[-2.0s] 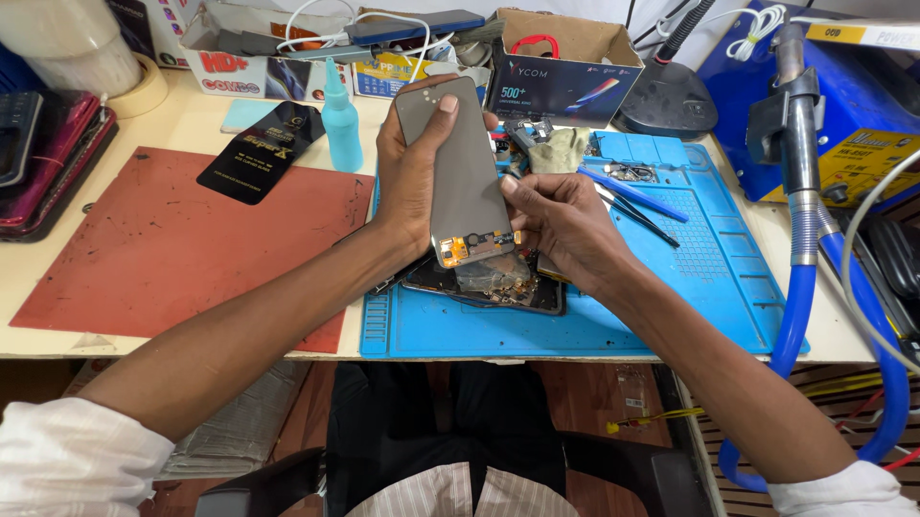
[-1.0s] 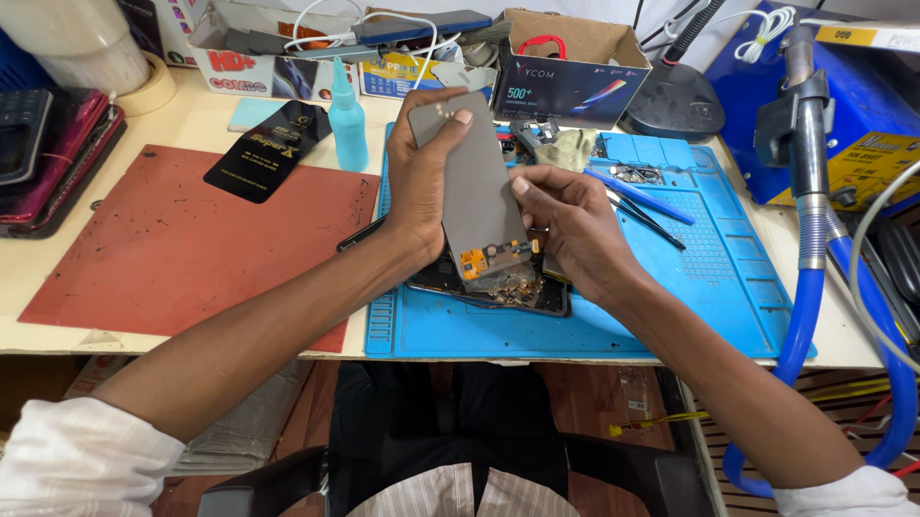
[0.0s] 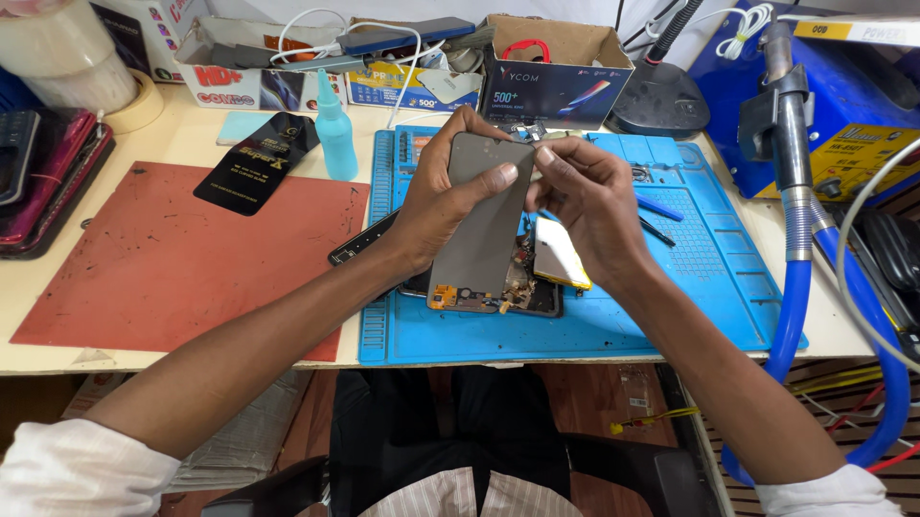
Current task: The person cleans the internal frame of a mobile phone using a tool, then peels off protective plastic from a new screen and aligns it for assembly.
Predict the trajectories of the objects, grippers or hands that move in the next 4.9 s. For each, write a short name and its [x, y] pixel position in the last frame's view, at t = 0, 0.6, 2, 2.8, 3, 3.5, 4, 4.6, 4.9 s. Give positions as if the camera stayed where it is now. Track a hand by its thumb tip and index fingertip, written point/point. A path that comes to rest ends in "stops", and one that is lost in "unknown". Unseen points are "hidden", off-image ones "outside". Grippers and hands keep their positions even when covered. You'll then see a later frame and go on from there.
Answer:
grey phone screen panel with orange flex cable: [482, 223] [471, 254] stops
left hand: [514, 175]/[498, 149] [523, 216]/[513, 192] [517, 214]/[521, 189] [527, 214]/[507, 193] [526, 215]/[503, 193] [527, 216]/[504, 193] [530, 217]/[517, 196] stops
right hand: [549, 150]/[536, 173] [533, 192]/[532, 194] [557, 156]/[557, 179] [532, 182]/[536, 207] [545, 190]/[534, 202] [534, 184]/[549, 205] [539, 181]/[538, 204] [532, 177]/[534, 206] [521, 171]/[534, 205]

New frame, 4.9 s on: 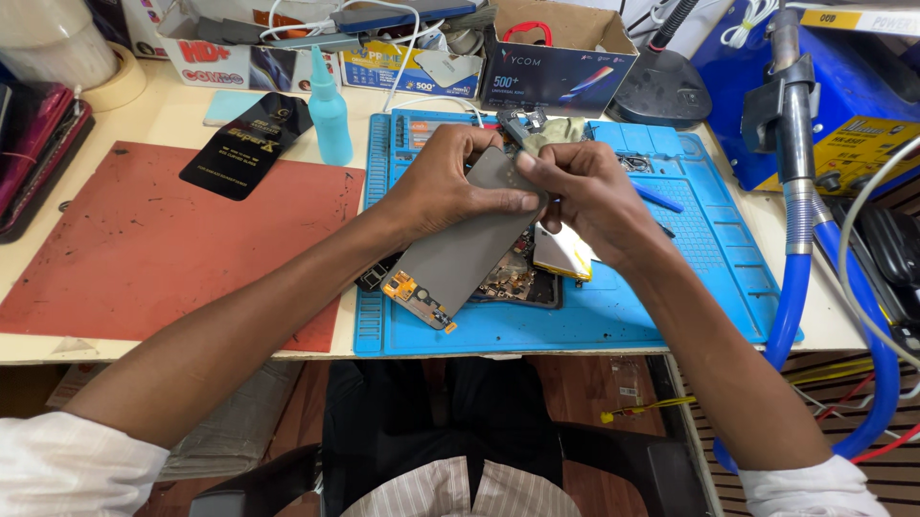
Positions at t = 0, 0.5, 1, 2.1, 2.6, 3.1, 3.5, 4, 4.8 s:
grey phone screen panel with orange flex cable: [466, 240] [465, 241] [471, 245] [468, 249] [471, 245] [471, 244] [474, 242] [455, 259] [455, 255]
left hand: [533, 208]/[514, 186] [537, 210]/[515, 189] [540, 214]/[527, 187] [536, 220]/[516, 203] [538, 218]/[521, 198] [539, 211]/[518, 195] [541, 209]/[517, 195] [520, 233]/[503, 210] [526, 229]/[506, 205]
right hand: [524, 155]/[535, 191] [549, 173]/[539, 192] [532, 144]/[526, 193] [537, 174]/[525, 172] [535, 146]/[526, 185] [533, 165]/[523, 178] [541, 156]/[526, 173] [526, 197]/[519, 182] [529, 188]/[519, 185]

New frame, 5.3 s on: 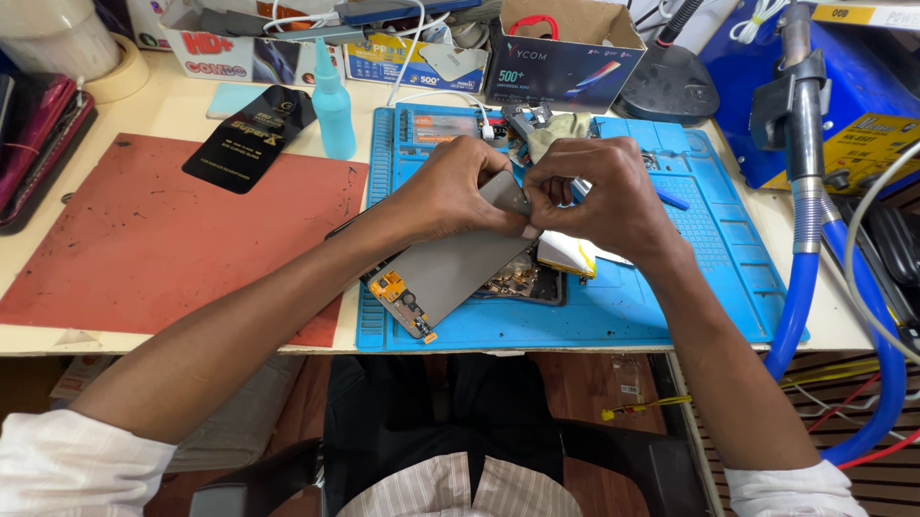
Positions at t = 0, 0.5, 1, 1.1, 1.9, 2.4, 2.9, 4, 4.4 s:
grey phone screen panel with orange flex cable: [454, 260] [457, 258] [459, 258] [457, 258] [461, 259] [460, 259] [462, 262] [467, 263] [466, 234]
left hand: [525, 237]/[509, 214] [531, 239]/[514, 214] [534, 238]/[513, 215] [533, 237]/[505, 218] [535, 239]/[500, 221] [536, 239]/[507, 220] [537, 241]/[510, 220] [544, 235]/[515, 211] [540, 202]/[516, 179]
right hand: [536, 198]/[532, 190] [542, 194]/[536, 186] [532, 178]/[530, 180] [523, 185]/[520, 183] [528, 180]/[523, 182] [539, 165]/[542, 164] [527, 164]/[527, 198] [522, 150]/[513, 180] [553, 152]/[526, 165]

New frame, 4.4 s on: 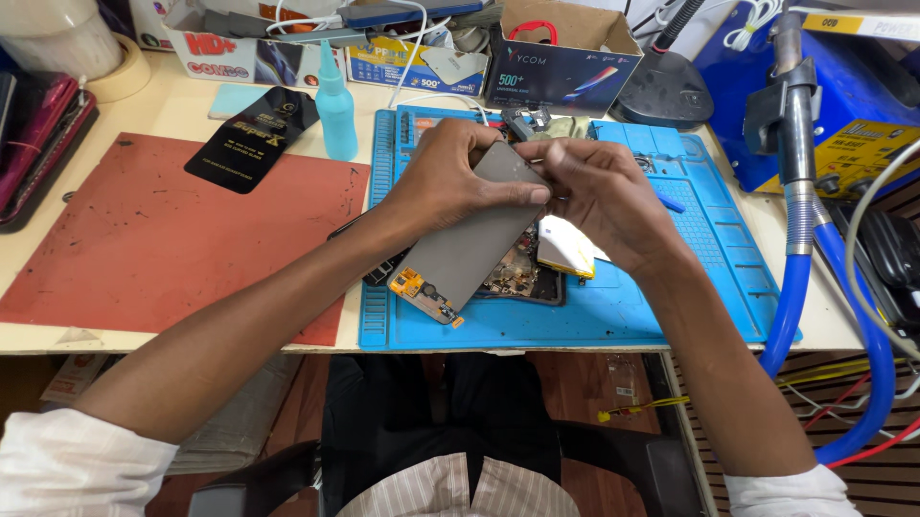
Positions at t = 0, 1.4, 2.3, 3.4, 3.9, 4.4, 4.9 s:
grey phone screen panel with orange flex cable: [470, 236] [487, 235] [480, 229] [493, 240] [485, 235] stops
left hand: [544, 204]/[519, 181] [557, 189]/[527, 173] [546, 188]/[530, 168] [563, 200]/[542, 169] [552, 191]/[537, 169] [561, 201]/[545, 173] [554, 203]/[541, 174]
right hand: [556, 155]/[529, 167] [562, 161]/[552, 176] [564, 167]/[552, 177] [554, 146]/[561, 183] [567, 160]/[556, 172] [549, 150]/[568, 186] [553, 160]/[563, 185]

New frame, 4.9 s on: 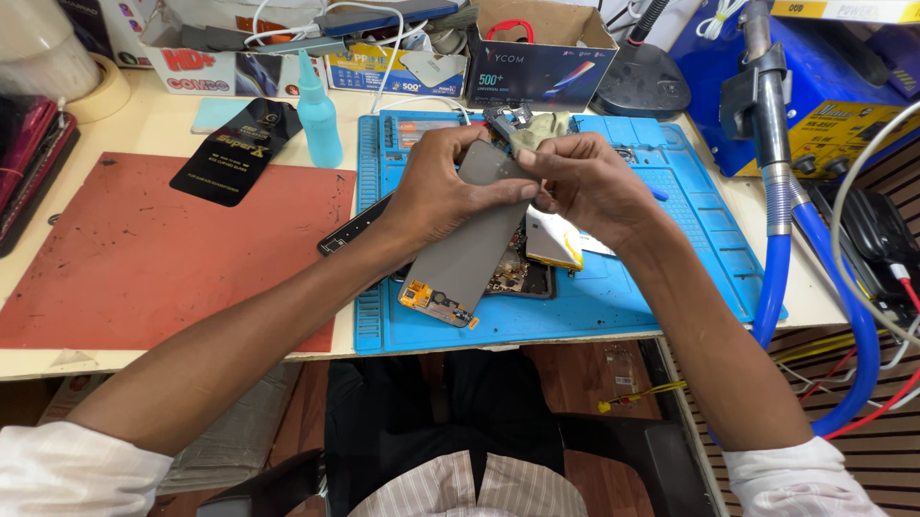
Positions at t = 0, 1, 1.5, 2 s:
grey phone screen panel with orange flex cable: [469, 234] [522, 216] [502, 184] [511, 126]
left hand: [533, 194]/[519, 166] [526, 178]/[521, 171] [487, 136]/[487, 137] [440, 80]/[472, 97]
right hand: [530, 152]/[542, 176] [533, 128]/[513, 146] [539, 163]/[507, 126] [554, 140]/[560, 106]

